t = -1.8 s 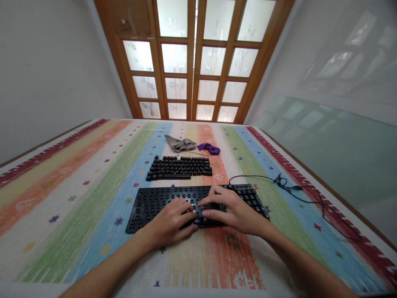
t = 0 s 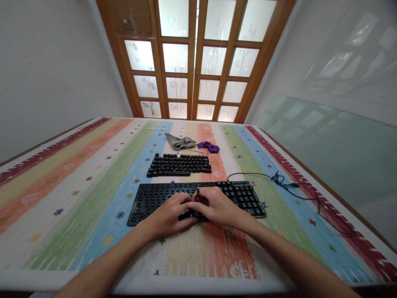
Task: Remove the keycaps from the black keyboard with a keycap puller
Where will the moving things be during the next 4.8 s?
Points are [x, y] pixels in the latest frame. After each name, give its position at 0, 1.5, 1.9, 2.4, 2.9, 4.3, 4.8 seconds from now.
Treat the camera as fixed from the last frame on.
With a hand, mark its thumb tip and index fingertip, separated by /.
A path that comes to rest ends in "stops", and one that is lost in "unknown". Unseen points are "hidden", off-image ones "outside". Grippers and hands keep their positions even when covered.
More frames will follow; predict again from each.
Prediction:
metal keycap puller: [198, 195] [216, 193] [223, 187] [225, 187] [226, 188] [222, 194] [220, 195]
black keycap: hidden [199, 198] [197, 177] [195, 175] stops
left hand: [194, 219]/[196, 212] [194, 203]/[199, 197] [195, 181]/[197, 178] [194, 177]/[195, 176] [193, 176]/[195, 174] [194, 186]/[192, 178] [194, 200]/[197, 196]
right hand: [189, 205]/[194, 207] [207, 197]/[205, 194] [213, 190]/[211, 188] [216, 189]/[214, 187] [215, 191]/[213, 188] [211, 198]/[210, 197] [209, 205]/[210, 206]

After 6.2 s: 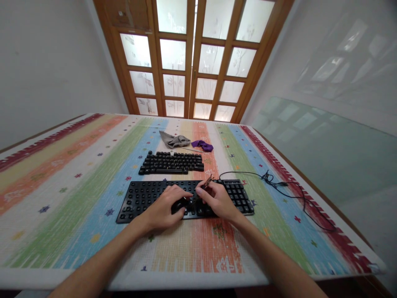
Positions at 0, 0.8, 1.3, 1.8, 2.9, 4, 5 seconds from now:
metal keycap puller: [207, 182] [214, 186] [227, 179] [222, 182] [221, 186] [219, 187] [211, 196]
black keycap: hidden [191, 194] [199, 178] [200, 173] [193, 172] stops
left hand: [184, 208]/[192, 200] [187, 197]/[189, 194] [198, 181]/[197, 179] [198, 175]/[198, 173] [192, 173]/[192, 174] [189, 173]/[191, 173] [196, 187]/[197, 185]
right hand: [196, 190]/[196, 193] [202, 190]/[200, 190] [215, 180]/[212, 181] [212, 183]/[208, 183] [210, 186]/[206, 186] [208, 188]/[205, 189] [201, 208]/[203, 208]

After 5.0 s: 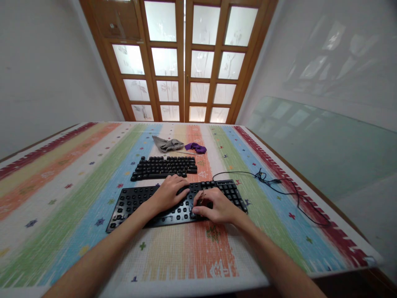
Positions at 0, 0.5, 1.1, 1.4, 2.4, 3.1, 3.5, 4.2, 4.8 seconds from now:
metal keycap puller: [202, 198] [198, 194] [200, 193] [198, 211] [207, 189] [204, 192] [206, 189] [216, 178] [219, 179]
black keycap: hidden hidden hidden hidden [199, 195] [191, 200] [195, 197] [191, 178] [193, 176]
left hand: [188, 190]/[190, 188] [188, 190]/[190, 188] [188, 191]/[190, 188] [188, 190]/[190, 188] [186, 191]/[191, 182] [193, 208]/[192, 198] [195, 204]/[195, 195] [191, 181]/[194, 179] [192, 177]/[192, 179]
right hand: [191, 211]/[195, 210] [189, 203]/[195, 206] [190, 204]/[195, 207] [191, 218]/[193, 220] [201, 192]/[198, 194] [200, 195]/[197, 198] [200, 193]/[197, 195] [208, 181]/[205, 183] [211, 180]/[208, 182]

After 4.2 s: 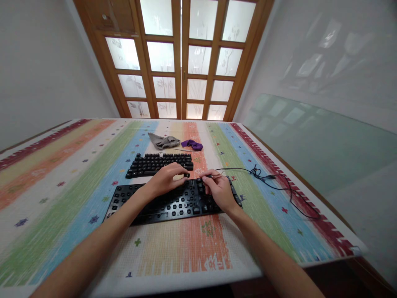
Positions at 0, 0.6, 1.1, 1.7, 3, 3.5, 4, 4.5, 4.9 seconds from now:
left hand: [186, 178]/[189, 176] [188, 174]/[188, 175] [189, 174]/[190, 174] [188, 173]/[190, 174] [180, 173]/[180, 173] [186, 172]/[185, 170] [189, 169]/[189, 169] stops

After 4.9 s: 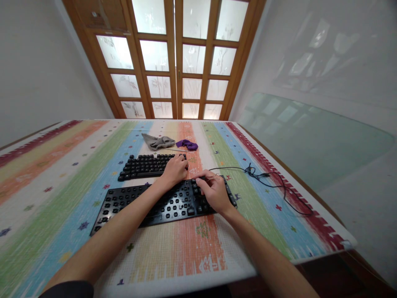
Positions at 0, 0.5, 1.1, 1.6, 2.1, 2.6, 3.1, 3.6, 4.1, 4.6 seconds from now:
metal keycap puller: [206, 176] [206, 177] [206, 177] [204, 177] [201, 182] [210, 193] [193, 194] [195, 181] [196, 181] [206, 175]
black keycap: hidden hidden hidden hidden hidden hidden hidden [190, 199] [189, 198] [184, 190]
left hand: [183, 168]/[186, 170] [186, 168]/[187, 166] [189, 169]/[189, 170] [183, 170]/[188, 158] [178, 206]/[183, 191] [182, 219]/[187, 204] [182, 219]/[189, 203] [182, 219]/[188, 204] [186, 209]/[184, 206] [182, 191]/[181, 191]
right hand: [198, 179]/[194, 182] [198, 180]/[194, 182] [197, 180]/[194, 182] [194, 181]/[191, 183] [190, 191]/[192, 193] [197, 204]/[200, 203] [184, 206]/[189, 207] [186, 189]/[192, 194] [186, 192]/[188, 193] [196, 182]/[197, 184]

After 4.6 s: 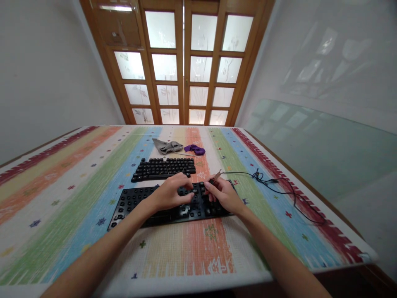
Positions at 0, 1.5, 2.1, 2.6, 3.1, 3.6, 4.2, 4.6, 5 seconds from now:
metal keycap puller: [215, 178] [214, 181] [215, 180] [214, 180] [214, 181] [214, 181] [230, 172] [236, 169] [234, 169]
black keycap: [194, 191] [195, 176] stops
left hand: [192, 193]/[190, 192] [195, 177]/[195, 178] [194, 175]/[193, 176] [194, 175]/[193, 176] [195, 176]/[197, 175] [195, 176]/[197, 178] [194, 193]/[196, 187] [195, 223]/[198, 192] [192, 227]/[197, 192]
right hand: [205, 184]/[205, 187] [204, 188]/[205, 190] [204, 188]/[204, 190] [204, 188]/[204, 190] [204, 189]/[204, 190] [204, 189]/[204, 191] [218, 175]/[218, 177] [226, 168]/[226, 169] [224, 170]/[225, 170]

